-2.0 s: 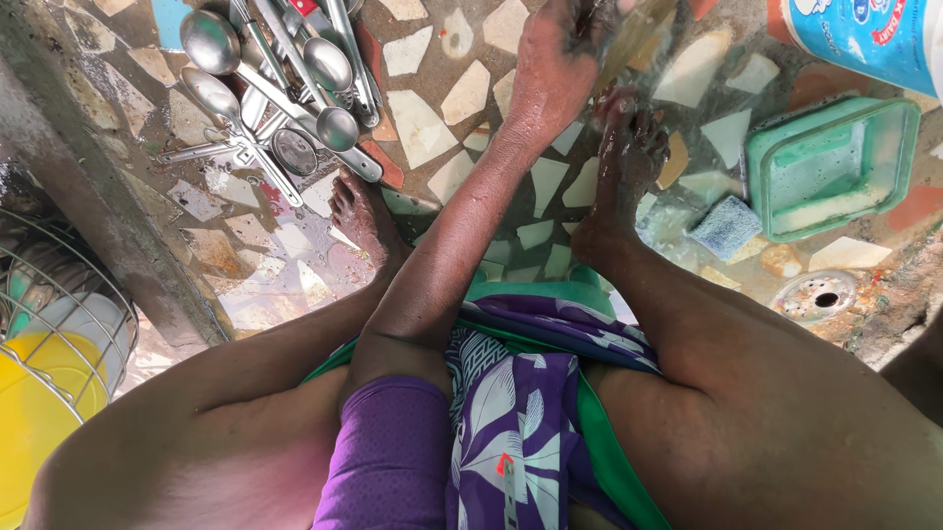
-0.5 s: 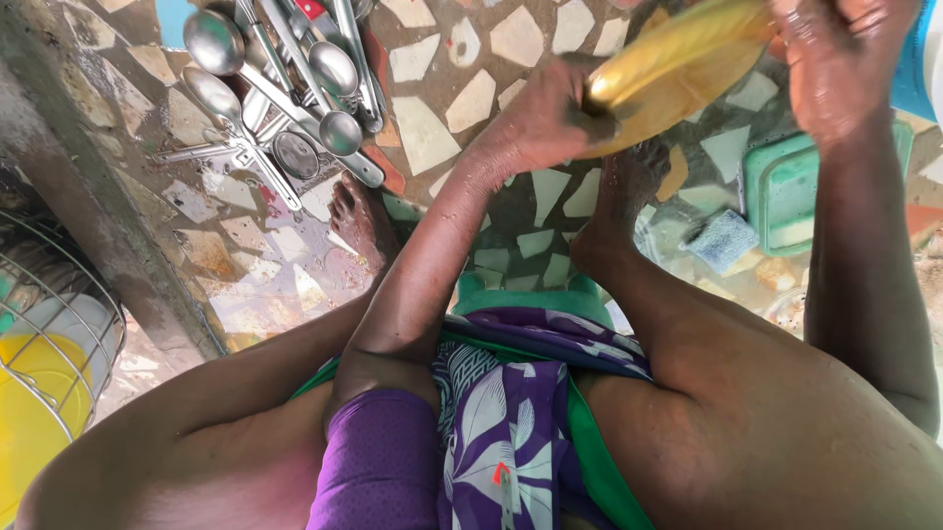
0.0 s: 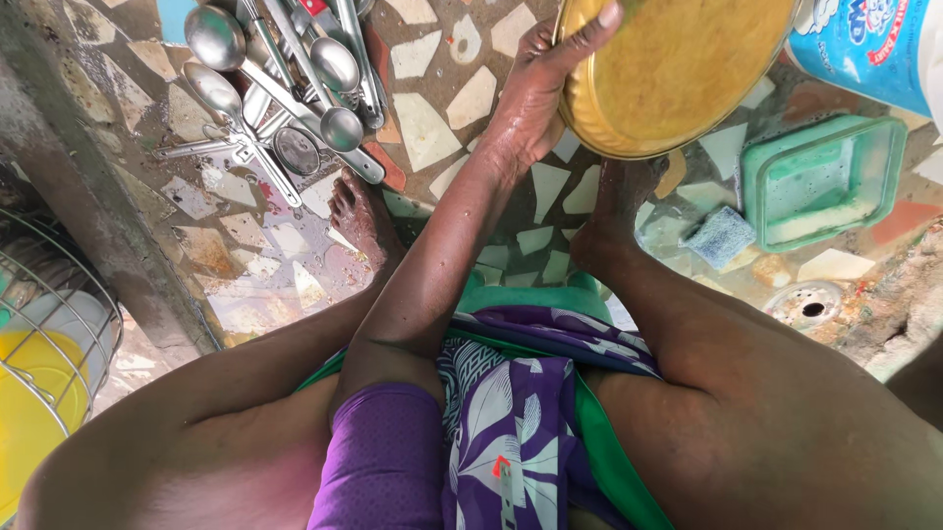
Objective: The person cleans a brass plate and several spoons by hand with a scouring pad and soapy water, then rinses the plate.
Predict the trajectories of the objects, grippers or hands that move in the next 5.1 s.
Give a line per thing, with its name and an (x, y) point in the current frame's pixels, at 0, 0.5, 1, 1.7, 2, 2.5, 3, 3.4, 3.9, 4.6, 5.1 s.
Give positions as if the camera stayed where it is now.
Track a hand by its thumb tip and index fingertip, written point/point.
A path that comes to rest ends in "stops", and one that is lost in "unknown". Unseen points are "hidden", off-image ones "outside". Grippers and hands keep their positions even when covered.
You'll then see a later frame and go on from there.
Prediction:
round brass plate: (670, 59) (676, 44) (675, 72) (668, 75) (680, 67) (642, 73) (673, 82) (665, 82) (653, 39) (600, 33) (658, 37)
left hand: (611, 45)/(619, 31) (560, 22)/outside (551, 30)/(581, 13) (585, 20)/outside (577, 19)/outside (543, 18)/(572, 9) (584, 36)/(605, 22) (572, 28)/(603, 18) (568, 25)/(589, 7) outside outside
right hand: (582, 215)/(618, 135) (582, 201)/(638, 105) outside (598, 230)/(619, 155) (590, 222)/(623, 143) (666, 100)/(710, 16) (631, 115)/(682, 26) (595, 108)/(611, 32) (643, 117)/(636, 92) (637, 136)/(658, 90) (587, 224)/(618, 130)

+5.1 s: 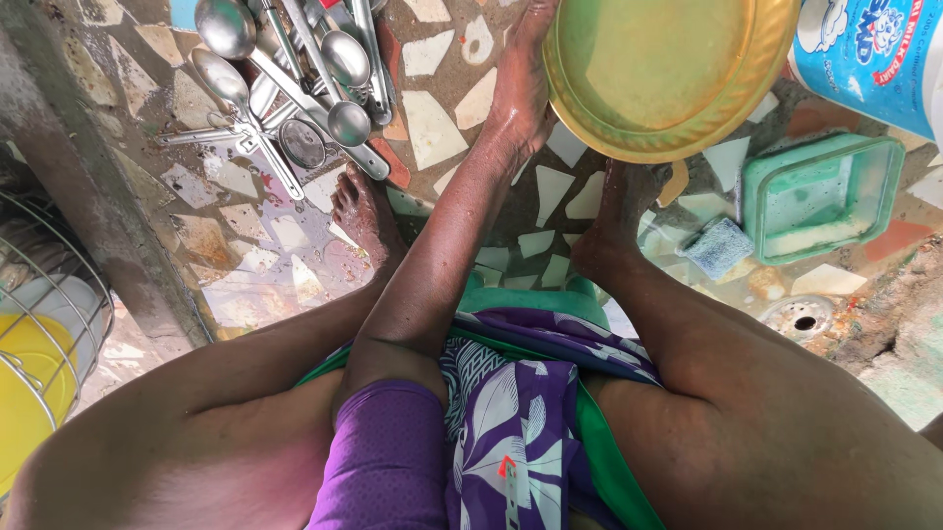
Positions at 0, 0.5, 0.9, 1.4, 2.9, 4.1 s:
round brass plate: (666, 52) (696, 77) (659, 42) (637, 45) (667, 58) (665, 49)
left hand: outside (596, 21)/(606, 11) (572, 2)/outside outside (632, 38)/(623, 31) (580, 3)/(586, 5)
right hand: (585, 230)/(621, 139) (595, 184)/(599, 109) (640, 123)/(703, 45) (651, 128)/(681, 55) (759, 43)/(778, 12) (768, 55)/(777, 37)

